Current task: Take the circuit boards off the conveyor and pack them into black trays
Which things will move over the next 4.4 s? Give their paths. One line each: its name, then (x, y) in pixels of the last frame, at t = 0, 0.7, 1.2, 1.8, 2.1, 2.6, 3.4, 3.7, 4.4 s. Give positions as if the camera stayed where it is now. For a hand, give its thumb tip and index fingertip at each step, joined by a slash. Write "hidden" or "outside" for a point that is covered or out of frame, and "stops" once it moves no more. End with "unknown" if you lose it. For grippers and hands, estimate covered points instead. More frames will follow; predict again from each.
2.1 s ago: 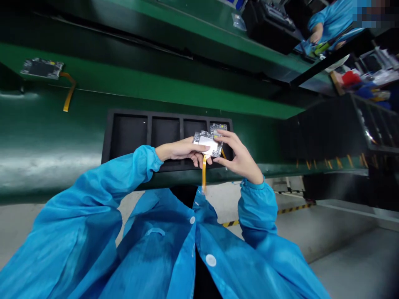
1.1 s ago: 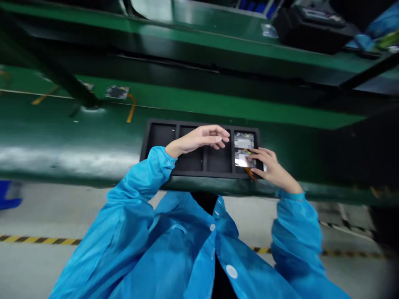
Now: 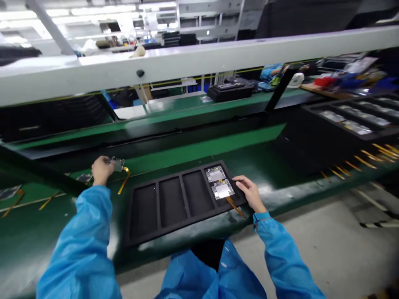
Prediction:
circuit board with orange ribbon: (135, 176) (193, 183) (196, 185) (196, 188) (195, 184) (197, 184) (196, 183) (193, 182) (194, 180)
circuit board with orange ribbon: (84, 178) (84, 178) (84, 178) (84, 178) (84, 178) (84, 178) (84, 178) (110, 174) (118, 168)
right hand: (235, 181)/(233, 181) (209, 184)/(210, 180) (210, 182)/(212, 180) (207, 187)/(212, 191) (206, 188)/(209, 179) (207, 192)/(202, 183) (203, 185)/(198, 182) (196, 190)/(192, 187) (202, 208)/(195, 211)

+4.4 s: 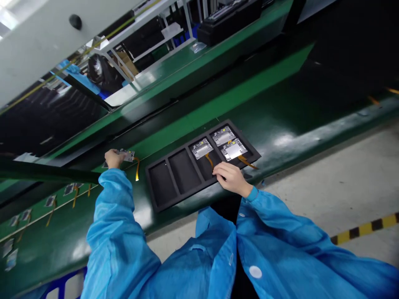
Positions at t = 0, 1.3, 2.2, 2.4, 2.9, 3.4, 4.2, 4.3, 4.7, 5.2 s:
circuit board with orange ribbon: (127, 155) (185, 160) (196, 166) (200, 166) (205, 167) (210, 166) (212, 165) (211, 164) stops
circuit board with orange ribbon: (108, 167) (108, 167) (108, 167) (108, 167) (108, 167) (108, 167) (129, 152) (129, 151) (128, 150) (165, 155)
left hand: (129, 152)/(118, 152) (195, 160)/(190, 158) (212, 166)/(217, 173) (215, 168)/(218, 175) (218, 166)/(220, 170) (212, 187)/(220, 185) (138, 149)/(127, 152) (139, 147)/(128, 150) (136, 143)/(124, 145) (177, 152)/(169, 155)
right hand: (216, 172)/(209, 176) (202, 155)/(207, 156) (211, 160)/(219, 158) (212, 160)/(220, 159) (216, 175)/(211, 162) (221, 168)/(214, 164) (223, 166)/(216, 163) (223, 166)/(216, 163) (222, 166)/(217, 164) (215, 158)/(211, 149)

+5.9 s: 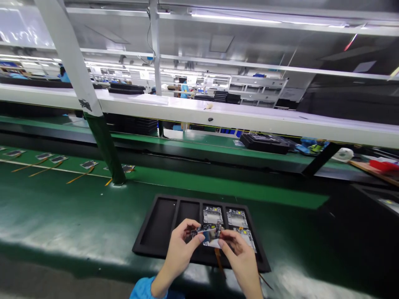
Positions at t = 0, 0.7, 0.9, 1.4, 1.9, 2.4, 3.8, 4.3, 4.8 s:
circuit board with orange ribbon: (206, 233) (211, 240) (212, 244) (192, 222) (190, 209) stops
circuit board with orange ribbon: (127, 168) (127, 168) (127, 168) (127, 168) (127, 168) (127, 168) (148, 170) (149, 170) (152, 172)
left hand: (203, 234)/(199, 231) (207, 242)/(204, 242) (209, 252)/(209, 243) (192, 226)/(190, 227) (193, 211)/(188, 209) (183, 223)/(182, 208) (152, 176)/(145, 169) (151, 178)/(149, 170) (154, 180)/(154, 170)
right hand: (219, 238)/(219, 235) (220, 240)/(222, 246) (221, 246)/(226, 255) (217, 245)/(216, 241) (260, 221)/(263, 229) (258, 232)/(257, 232) (259, 228)/(258, 233) stops

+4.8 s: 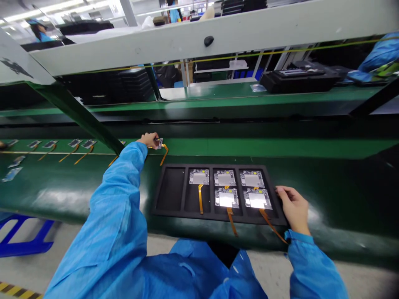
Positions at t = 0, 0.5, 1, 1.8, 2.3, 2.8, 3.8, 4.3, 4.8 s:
circuit board with orange ribbon: (156, 143) (178, 135) (227, 222) (220, 230) (195, 192) stops
circuit board with orange ribbon: (134, 150) (134, 150) (134, 150) (134, 150) (134, 150) (134, 150) (164, 142) (174, 144) (184, 149)
left hand: (160, 150)/(158, 140) (178, 139)/(175, 137) (228, 224)/(225, 222) (216, 237)/(216, 232) (196, 194)/(189, 182) (189, 201)/(188, 189) (168, 144)/(158, 139) (170, 143)/(163, 140) unknown
right hand: (277, 186)/(276, 189) (297, 186)/(293, 187) (241, 222)/(237, 220) (230, 231)/(236, 237) (273, 199)/(273, 202) (281, 194)/(284, 198) (280, 196)/(282, 197) (280, 191)/(282, 197) (282, 192)/(280, 196)

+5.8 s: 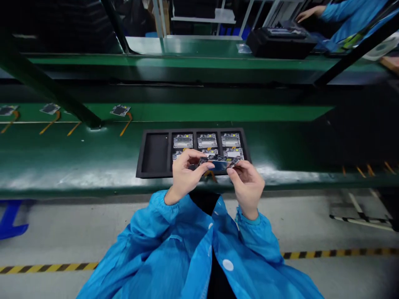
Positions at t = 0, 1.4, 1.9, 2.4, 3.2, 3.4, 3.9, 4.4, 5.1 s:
circuit board with orange ribbon: (216, 164) (155, 142) stops
circuit board with orange ribbon: (120, 110) (120, 110) (120, 110) (120, 110) (145, 100) (151, 97) (192, 154) (189, 169) (146, 158)
left hand: (215, 163)/(204, 158) (155, 142)/(149, 142) (151, 154)/(147, 144) (148, 136)/(146, 136) unknown
right hand: (228, 166)/(230, 163) (253, 142)/(255, 145) (248, 148)/(248, 148) (248, 149)/(247, 148) (248, 143)/(248, 148) (254, 142)/(253, 147) (212, 157)/(211, 153) (210, 170)/(215, 177) (246, 150)/(246, 152)

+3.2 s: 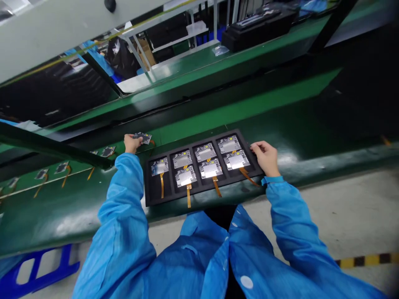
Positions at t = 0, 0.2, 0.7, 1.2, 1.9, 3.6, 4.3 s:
black four-compartment tray: (196, 167) (196, 167) (196, 167) (196, 167) (196, 167) (237, 126) outside
circuit board with orange ribbon: (229, 145) (229, 145) (229, 145) (229, 145) (229, 145) (345, 67) hidden
circuit board with orange ribbon: (236, 160) (236, 160) (236, 160) (236, 160) (236, 160) (364, 94) hidden
circuit board with orange ribbon: (204, 152) (204, 152) (204, 152) (204, 152) (204, 152) (274, 92) hidden
circuit board with orange ribbon: (210, 169) (210, 169) (210, 169) (210, 169) (210, 169) (281, 116) hidden
circuit board with orange ribbon: (181, 159) (181, 159) (181, 159) (181, 159) (181, 159) (226, 110) hidden
circuit board with orange ribbon: (185, 176) (185, 176) (185, 176) (185, 176) (185, 176) (243, 134) hidden
circuit board with orange ribbon: (160, 166) (160, 166) (160, 166) (160, 166) (160, 166) (203, 127) hidden
circuit board with orange ribbon: (132, 140) (136, 136) (170, 189) (178, 200) (148, 190) (221, 153) hidden
right hand: (249, 143)/(251, 147) (252, 141)/(255, 145) (206, 173)/(206, 169) (207, 188)/(217, 192) (244, 154)/(246, 155) outside/(380, 143) (328, 250)/(304, 240)

